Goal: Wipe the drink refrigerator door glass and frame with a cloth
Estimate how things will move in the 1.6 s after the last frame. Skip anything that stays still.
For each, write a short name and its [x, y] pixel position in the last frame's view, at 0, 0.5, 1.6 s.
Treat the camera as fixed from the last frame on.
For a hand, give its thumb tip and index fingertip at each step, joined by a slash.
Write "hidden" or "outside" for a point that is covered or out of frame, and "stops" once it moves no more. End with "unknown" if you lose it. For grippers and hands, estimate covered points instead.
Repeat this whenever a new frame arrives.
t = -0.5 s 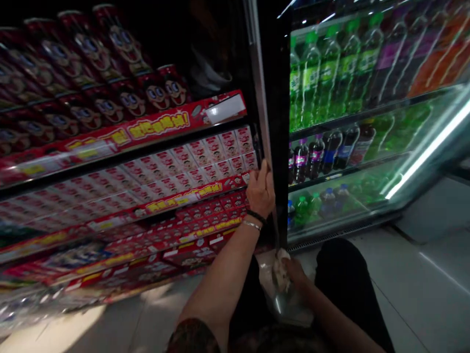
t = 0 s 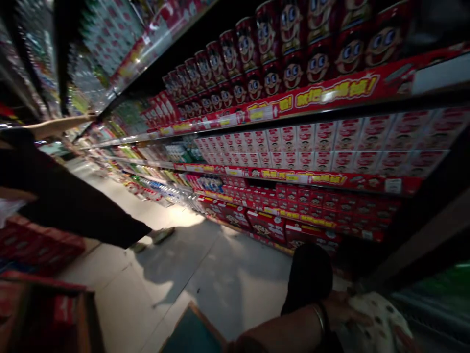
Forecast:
white spotted cleaning cloth: [376, 322] [374, 340] [373, 320]
left hand: [388, 345]/[374, 317] [373, 324]/[361, 310] [366, 301]/[359, 293]

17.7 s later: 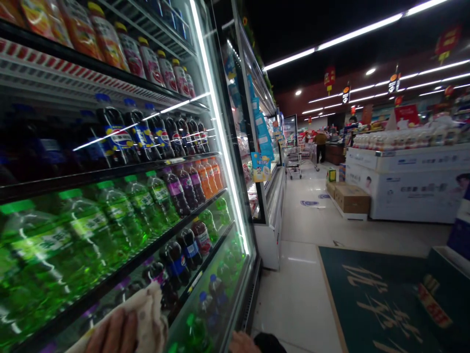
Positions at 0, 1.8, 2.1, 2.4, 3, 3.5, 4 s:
white spotted cleaning cloth: [136, 320] [46, 94] [89, 52] [117, 25] [27, 171] [156, 106] [187, 167]
right hand: [240, 348]/[233, 342] [1, 138]/[33, 91] unknown

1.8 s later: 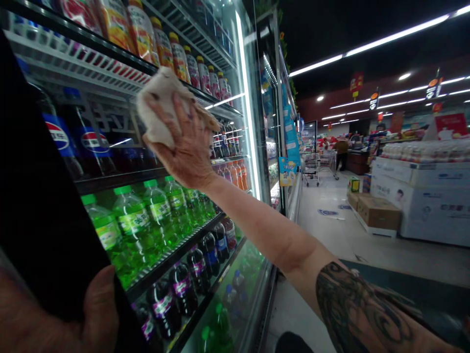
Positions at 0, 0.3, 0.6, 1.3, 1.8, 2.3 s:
white spotted cleaning cloth: [170, 108] [189, 76] [202, 52] [154, 162] [220, 115] [236, 167]

